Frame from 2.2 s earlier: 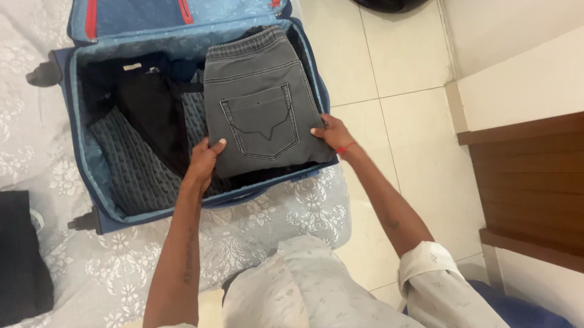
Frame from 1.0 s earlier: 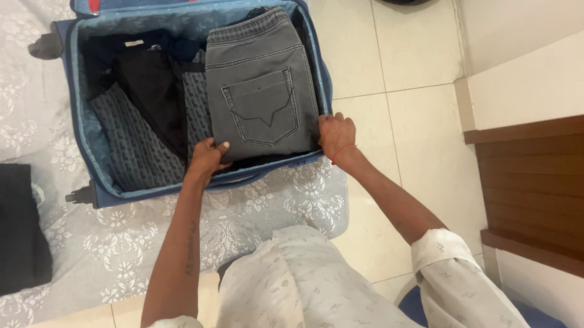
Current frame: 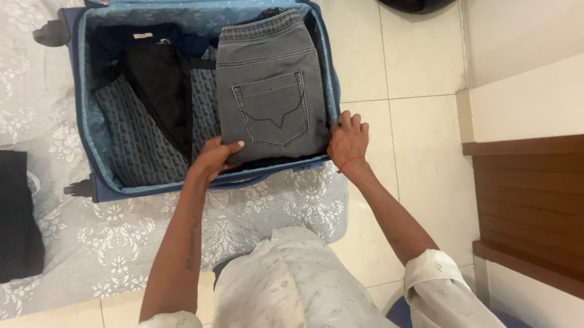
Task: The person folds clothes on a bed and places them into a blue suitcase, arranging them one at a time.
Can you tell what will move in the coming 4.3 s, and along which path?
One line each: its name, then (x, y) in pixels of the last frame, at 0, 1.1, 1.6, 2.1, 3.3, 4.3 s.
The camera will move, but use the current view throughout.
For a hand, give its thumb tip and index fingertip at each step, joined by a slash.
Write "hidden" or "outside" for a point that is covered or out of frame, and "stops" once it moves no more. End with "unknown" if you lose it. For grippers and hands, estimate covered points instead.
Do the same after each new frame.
folded grey denim pants: (272, 89) (275, 96) (279, 99) (279, 92) (273, 83) (274, 88)
left hand: (242, 144)/(239, 139) (255, 150)/(236, 141) (258, 150)/(237, 140) (262, 140)/(256, 110) (291, 149)/(287, 122) (294, 151)/(286, 120)
right hand: (336, 139)/(335, 135) (276, 63)/(277, 30) (289, 60)/(298, 37) (284, 65)/(292, 38) (257, 88)/(260, 56) (256, 50)/(264, 29)

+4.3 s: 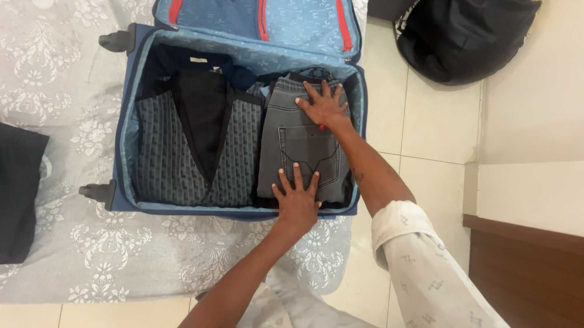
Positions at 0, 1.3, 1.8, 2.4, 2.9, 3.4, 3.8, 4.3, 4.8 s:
folded grey denim pants: (306, 138) (303, 118) stops
folded black shorts: (18, 191) (18, 191) (18, 191) (18, 191) (18, 191) (18, 191) (18, 191) (18, 191) outside
left hand: (319, 205)/(316, 173) (300, 209)/(304, 182) (295, 205)/(296, 182) (228, 262)/(236, 232) (166, 303)/(172, 277) (127, 312)/(121, 288) (89, 324)/(86, 304) outside/(3, 290) outside
right hand: (297, 102)/(306, 83) (312, 207)/(312, 189) (302, 205)/(307, 185) (224, 264)/(224, 238) (169, 315)/(161, 291) outside/(111, 304) outside/(73, 320) outside outside

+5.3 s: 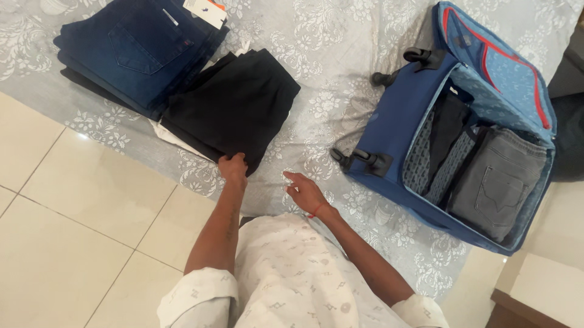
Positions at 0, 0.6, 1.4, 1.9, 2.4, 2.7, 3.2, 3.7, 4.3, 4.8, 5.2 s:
folded black shorts: (237, 109) (238, 76) (269, 195) (360, 240) (358, 237) (352, 237) (352, 243) (369, 246) (374, 246) (372, 244) (367, 245)
left hand: (243, 153)/(234, 152) (259, 100)/(248, 92) (271, 229)/(273, 228) (340, 273)/(350, 246) (330, 245)/(326, 234) (339, 235)/(334, 223) (356, 225)/(348, 223) (370, 222)/(371, 217) (381, 242)/(375, 236) (382, 227)/(375, 222) (382, 214)/(376, 214)
right hand: (287, 189)/(285, 174) (292, 155)/(278, 156) (336, 210)/(331, 198) (423, 289)/(427, 274) (407, 278)/(413, 275) (409, 279)/(416, 278) (413, 271)/(414, 273) (432, 275)/(436, 273) (442, 277)/(444, 277) (443, 273)/(446, 273) (441, 271)/(443, 273)

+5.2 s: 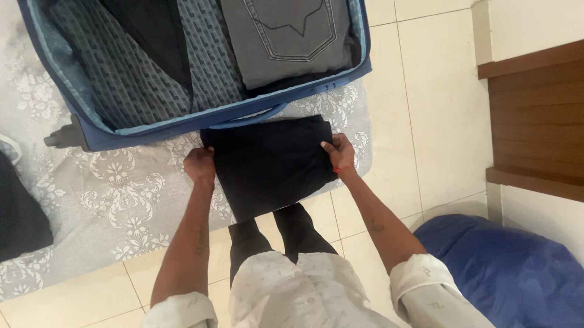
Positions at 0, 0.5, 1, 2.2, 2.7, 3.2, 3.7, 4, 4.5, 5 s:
folded black shorts: (269, 164) (275, 164) (296, 156) (305, 157) (304, 154) (303, 150) (305, 149) (304, 152) stops
left hand: (211, 149)/(209, 153) (223, 156)/(216, 156) (255, 177)/(252, 176) (295, 157)/(291, 135) (271, 149)/(267, 128) (286, 165)/(284, 143) (298, 176)/(297, 155) (282, 169)/(275, 148) (276, 146)/(269, 124) (271, 143)/(260, 120)
right hand: (323, 142)/(330, 139) (329, 143)/(335, 143) (349, 139)/(356, 139) (298, 154)/(303, 133) (288, 163)/(294, 142) (286, 194)/(294, 170) (298, 184)/(305, 162) (322, 169)/(335, 150) (320, 140)/(327, 120) (324, 131)/(333, 111)

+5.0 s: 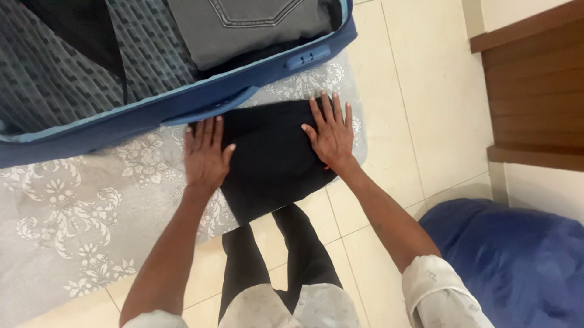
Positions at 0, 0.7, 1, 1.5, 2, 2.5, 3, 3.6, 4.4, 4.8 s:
folded black shorts: (276, 155) (272, 142) (269, 140) (273, 148) (277, 145) (275, 143) (276, 150) (273, 148) (268, 146) (266, 144)
left hand: (234, 144)/(218, 116) (270, 181)/(259, 157) (251, 183)/(234, 160) (232, 179)/(211, 156) (214, 125)/(203, 123) (259, 170)/(244, 146) (215, 137)/(194, 124) (254, 196)/(240, 173) (272, 206)/(261, 181) (261, 185)/(250, 161)
right hand: (301, 124)/(310, 98) (280, 181)/(278, 154) (323, 148)/(334, 121) (332, 141)/(347, 117) (326, 119)/(346, 90) (296, 153)/(298, 127) (323, 121)/(342, 90) (302, 173)/(305, 150) (287, 193)/(287, 168) (281, 176)/(278, 153)

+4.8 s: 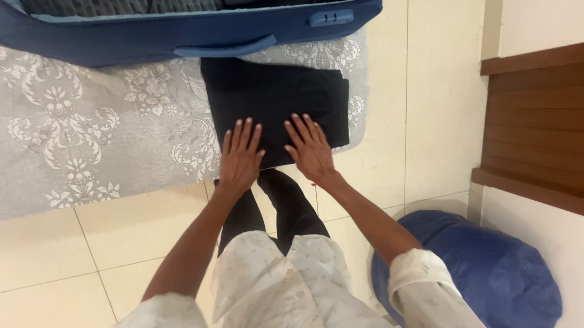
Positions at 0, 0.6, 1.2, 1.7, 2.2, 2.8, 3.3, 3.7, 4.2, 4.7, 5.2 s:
left hand: (264, 151)/(258, 124) (269, 119)/(267, 92) (222, 93)/(193, 69) (221, 98)/(217, 86) (199, 161)/(201, 150) (248, 123)/(247, 100) (227, 106)/(203, 78) (246, 109)/(230, 78) (227, 140)/(209, 115) (222, 178)/(207, 173) (219, 185)/(220, 184)
right hand: (286, 146)/(288, 121) (270, 116)/(272, 89) (319, 104)/(327, 72) (332, 111)/(329, 88) (354, 124)/(344, 113) (278, 130)/(279, 104) (307, 92)/(322, 65) (274, 103)/(281, 77) (224, 129)/(210, 104) (208, 110)/(197, 81) (224, 196)/(209, 170)

